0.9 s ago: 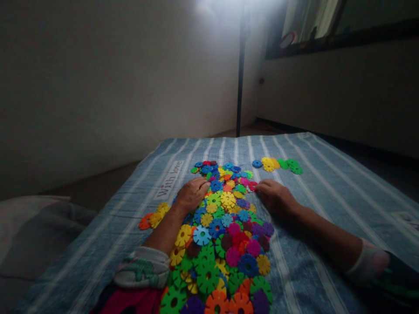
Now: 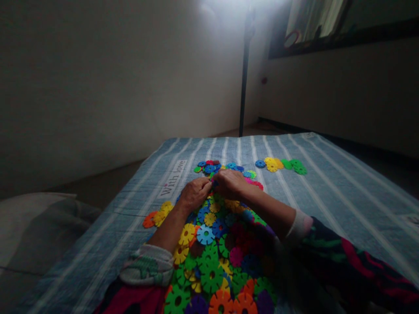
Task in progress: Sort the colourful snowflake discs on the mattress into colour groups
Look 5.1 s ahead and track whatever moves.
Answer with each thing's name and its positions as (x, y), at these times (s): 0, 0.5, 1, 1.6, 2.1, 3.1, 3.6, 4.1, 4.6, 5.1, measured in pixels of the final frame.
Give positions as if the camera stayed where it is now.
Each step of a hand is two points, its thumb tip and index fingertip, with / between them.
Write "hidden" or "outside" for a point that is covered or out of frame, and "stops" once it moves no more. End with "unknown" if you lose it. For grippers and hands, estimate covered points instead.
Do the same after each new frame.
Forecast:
blue snowflake disc: (215, 181) (242, 166) (261, 162) (257, 163) (258, 162) (260, 164) (260, 164) (260, 164) hidden hidden
blue snowflake disc: (209, 169) (209, 169) (209, 169) (209, 169) (209, 169) hidden hidden hidden (240, 155) (260, 162)
right hand: (218, 186)/(216, 186) (245, 164)/(239, 163) (264, 157)/(257, 157) (259, 168)/(253, 161) (262, 169)/(255, 164) (205, 174)/(203, 168) (203, 173)/(202, 168) unknown

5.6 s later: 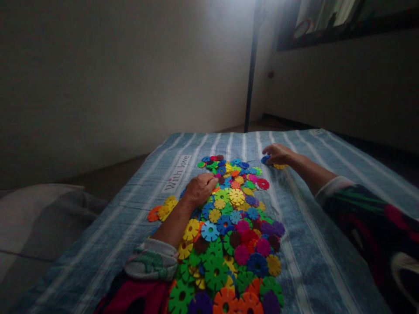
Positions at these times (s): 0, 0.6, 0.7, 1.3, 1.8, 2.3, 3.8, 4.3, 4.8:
blue snowflake disc: (222, 170) (222, 170) (222, 170) (243, 159) (258, 151) (266, 157) (267, 161) (265, 164) (268, 160)
right hand: (268, 162)/(262, 155) (264, 162)/(260, 154) (257, 162)/(254, 153) (219, 176)/(214, 173) (259, 155)/(254, 148) (265, 159)/(262, 152) (269, 166)/(263, 160) (268, 166)/(260, 165) (274, 160)/(263, 154)

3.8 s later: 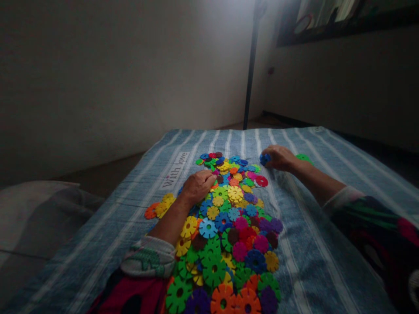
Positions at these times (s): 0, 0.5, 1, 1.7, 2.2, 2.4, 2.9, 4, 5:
left hand: (215, 176)/(215, 184) (216, 177)/(215, 184) (216, 176)/(213, 186) (216, 176)/(215, 184) (215, 175)/(214, 185) (215, 176)/(214, 185) (214, 176)/(213, 184) (209, 176)/(216, 175) (210, 175)/(215, 175)
right hand: (267, 164)/(262, 157) (267, 164)/(258, 162) (272, 157)/(262, 151) (268, 171)/(265, 175) (226, 256)/(239, 264) (246, 222)/(245, 229) (242, 220)/(240, 208) (213, 237)/(218, 226) (221, 230)/(222, 239)

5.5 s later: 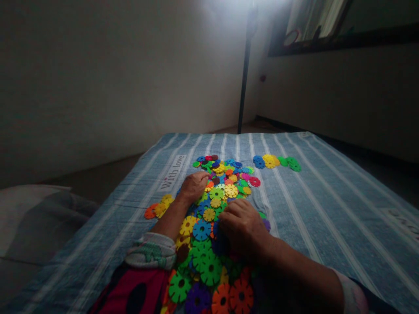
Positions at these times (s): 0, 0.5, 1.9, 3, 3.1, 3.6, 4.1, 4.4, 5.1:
yellow snowflake disc: (231, 191) (231, 189) (268, 160) (269, 160) (269, 160) (269, 160) hidden hidden hidden
yellow snowflake disc: hidden hidden (233, 192) (233, 192) (233, 191) (234, 191) (273, 161) stops
right hand: (223, 219)/(224, 227) (231, 195)/(227, 187) (268, 167)/(268, 156) (231, 197)/(235, 194) (232, 197)/(235, 194) (231, 198)/(238, 195) (269, 167)/(273, 166) stops

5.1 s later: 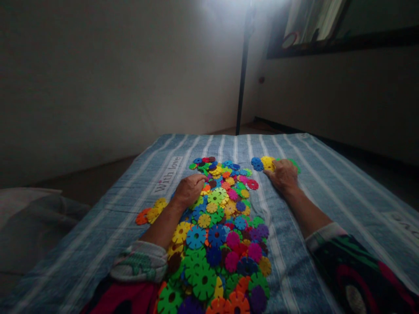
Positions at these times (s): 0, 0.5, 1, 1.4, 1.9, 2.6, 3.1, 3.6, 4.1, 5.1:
yellow snowflake disc: hidden hidden hidden hidden hidden (231, 195) (243, 178) (272, 164) stops
right hand: (266, 170)/(273, 166) (269, 171)/(274, 168) (247, 178)/(247, 172) (224, 207)/(223, 196) (225, 191)/(224, 194) (231, 205)/(226, 195) (242, 185)/(243, 179) (273, 170)/(276, 165) (269, 171)/(273, 165) (258, 169)/(254, 170)

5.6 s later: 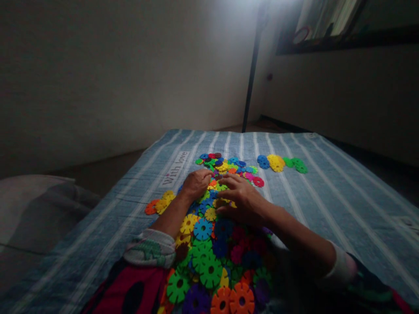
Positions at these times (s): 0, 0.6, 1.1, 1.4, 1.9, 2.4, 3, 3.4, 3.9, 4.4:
green snowflake disc: (222, 206) hidden hidden hidden (233, 178) (291, 160) (288, 159) (292, 162) (290, 162) (289, 162)
right hand: (217, 212)/(218, 204) (216, 202)/(218, 209) (209, 220)/(210, 214) (209, 223)/(207, 215) (232, 190)/(235, 192) (288, 158)/(288, 158) (284, 161)/(282, 159) (289, 163)/(287, 162) (285, 166)/(284, 167) (286, 166)/(285, 168)

